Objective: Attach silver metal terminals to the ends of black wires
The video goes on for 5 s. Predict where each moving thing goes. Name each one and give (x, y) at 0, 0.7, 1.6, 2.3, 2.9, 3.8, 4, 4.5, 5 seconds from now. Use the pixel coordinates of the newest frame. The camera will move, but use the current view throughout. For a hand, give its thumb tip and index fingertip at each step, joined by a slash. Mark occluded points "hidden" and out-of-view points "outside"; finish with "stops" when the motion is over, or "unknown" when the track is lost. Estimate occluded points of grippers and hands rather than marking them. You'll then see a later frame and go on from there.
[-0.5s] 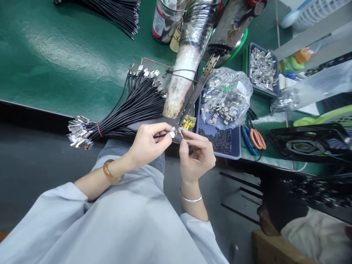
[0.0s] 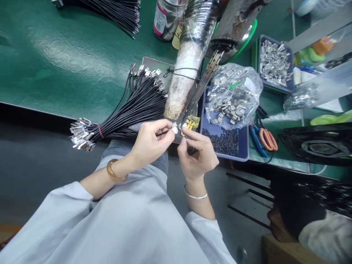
black wire: (162, 132) (164, 134) (164, 131) (161, 133) (162, 132) (165, 141) (165, 138) stops
silver metal terminal: (180, 128) (183, 131) (181, 130) (180, 134) (180, 130) (181, 145) (180, 142) (181, 134) (179, 134)
left hand: (175, 130)/(177, 136) (174, 134)/(178, 140) (176, 131)/(182, 137) (172, 134)/(176, 135) (172, 130)/(177, 133) (173, 140)/(179, 143) (172, 140)/(177, 141) (171, 137)/(171, 143) (172, 137)/(171, 144)
right hand: (181, 138)/(180, 143) (184, 137)/(183, 140) (183, 137)/(183, 142) (182, 137)/(184, 142) (180, 135)/(181, 140) (205, 130)/(207, 133) (207, 132)/(210, 135) (222, 127)/(225, 131) (184, 135)/(179, 144)

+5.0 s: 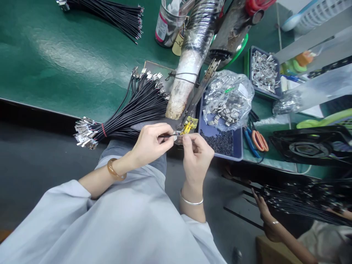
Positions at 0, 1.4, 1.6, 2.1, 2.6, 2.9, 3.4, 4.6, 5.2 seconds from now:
black wire: (165, 135) (164, 134) (164, 132) (165, 130) (165, 131) (166, 134) (169, 151) hidden hidden
silver metal terminal: (179, 133) (178, 134) (178, 132) (179, 129) (179, 131) (179, 135) (177, 158) (170, 164) (175, 162)
left hand: (173, 137)/(171, 143) (176, 135)/(178, 141) (176, 133)/(178, 139) (176, 130)/(178, 135) (176, 131)/(177, 137) (174, 136)/(176, 141) (169, 136)/(170, 142) (174, 139)/(173, 146) (176, 140)/(175, 144)
right hand: (183, 134)/(179, 143) (202, 142)/(206, 138) (185, 137)/(186, 139) (185, 133)/(183, 135) (184, 134)/(183, 137) (194, 140)/(192, 141) (213, 125)/(218, 130) (178, 138)/(177, 140) (186, 143)/(186, 145)

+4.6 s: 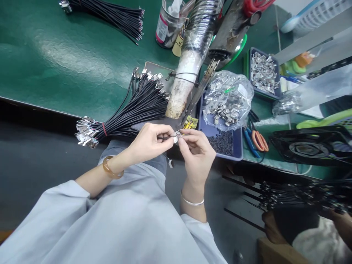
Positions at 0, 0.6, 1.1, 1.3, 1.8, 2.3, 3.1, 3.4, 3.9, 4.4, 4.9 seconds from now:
black wire: (164, 136) (165, 135) (163, 134) (163, 132) (164, 129) (165, 131) (164, 128) (165, 131) (162, 132) (163, 129) (165, 136)
silver metal terminal: (178, 134) (183, 137) (182, 131) (180, 130) (180, 126) (183, 130) (181, 128) (181, 130) (180, 133) (180, 129) (182, 140)
thin solder wire: hidden (187, 138) (189, 135) (183, 133) (182, 131) hidden hidden (184, 132) (184, 133) (202, 136) (223, 139)
left hand: (174, 139)/(174, 145) (176, 139)/(175, 144) (176, 134)/(177, 138) (176, 132)/(176, 137) (176, 129)/(177, 134) (176, 132)/(178, 138) (176, 129)/(180, 134) (176, 133)/(179, 136) (175, 133)/(176, 132) (174, 128)/(175, 131) (173, 138)/(177, 141)
right hand: (178, 138)/(177, 140) (186, 143)/(186, 144) (187, 140)/(188, 141) (182, 137)/(181, 140) (181, 134)/(180, 138) (183, 135)/(182, 137) (182, 133)/(182, 137) (183, 136)/(183, 139) (181, 135)/(183, 140) (180, 132)/(181, 138) (226, 142)/(220, 146)

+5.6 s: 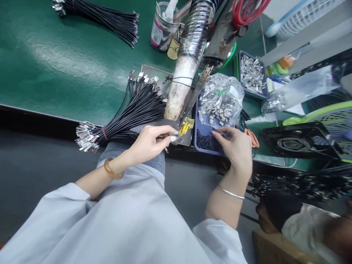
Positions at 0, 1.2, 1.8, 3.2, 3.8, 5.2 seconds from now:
black wire: (164, 136) (163, 136) (161, 139) (164, 130) (164, 144) (158, 161)
silver metal terminal: (179, 138) (177, 136) (178, 141) (180, 130) (179, 154) (167, 173)
thin solder wire: hidden (189, 123) hidden hidden (225, 136) hidden
left hand: (173, 137)/(176, 140) (172, 138)/(170, 143) (173, 141)/(172, 145) (174, 131)/(176, 136) (172, 143)/(173, 147) (174, 137)/(170, 147)
right hand: (210, 130)/(213, 134) (182, 137)/(177, 142) (181, 135)/(178, 140) (183, 134)/(184, 139) (188, 144)/(190, 145) (182, 139)/(181, 141)

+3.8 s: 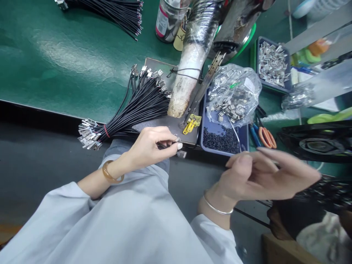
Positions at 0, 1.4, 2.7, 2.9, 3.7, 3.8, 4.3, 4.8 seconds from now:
black wire: (167, 142) (160, 161) (157, 162) (159, 162) hidden hidden hidden hidden
black wire: hidden (164, 134) (168, 136) (168, 135) (166, 128) stops
silver metal terminal: (182, 154) (169, 173) (165, 175) (168, 173) hidden hidden hidden hidden
silver metal terminal: hidden (184, 135) (183, 138) (191, 133) (183, 127) stops
thin solder wire: (236, 136) hidden (187, 145) (197, 137) (185, 134) stops
left hand: (176, 141)/(177, 145) (177, 136)/(173, 146) (177, 138)/(176, 142) (177, 138)/(177, 143) (179, 129)/(179, 135) stops
right hand: (193, 143)/(196, 144) (186, 137)/(185, 140) (183, 146)/(184, 146) (193, 142)/(194, 143) (185, 137)/(184, 142) (185, 136)/(184, 141) (185, 135)/(185, 142) (185, 134)/(184, 138)

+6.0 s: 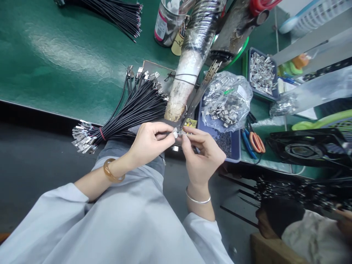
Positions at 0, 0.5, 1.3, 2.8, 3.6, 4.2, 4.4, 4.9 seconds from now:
black wire: (163, 133) (163, 130) (162, 133) (163, 138) stops
silver metal terminal: (180, 133) (179, 130) (180, 135) (182, 136) (183, 145) (179, 137) stops
left hand: (174, 135)/(177, 141) (175, 131)/(180, 137) (174, 135)/(178, 141) (170, 140)/(171, 145) (177, 146)/(175, 150) (171, 141)/(167, 145) stops
right hand: (183, 136)/(182, 138) (181, 135)/(181, 139) (182, 139)/(183, 143) (198, 141)/(196, 144) (200, 130)/(204, 132) (185, 140)/(186, 141) (181, 140)/(181, 141) (181, 141)/(182, 142)

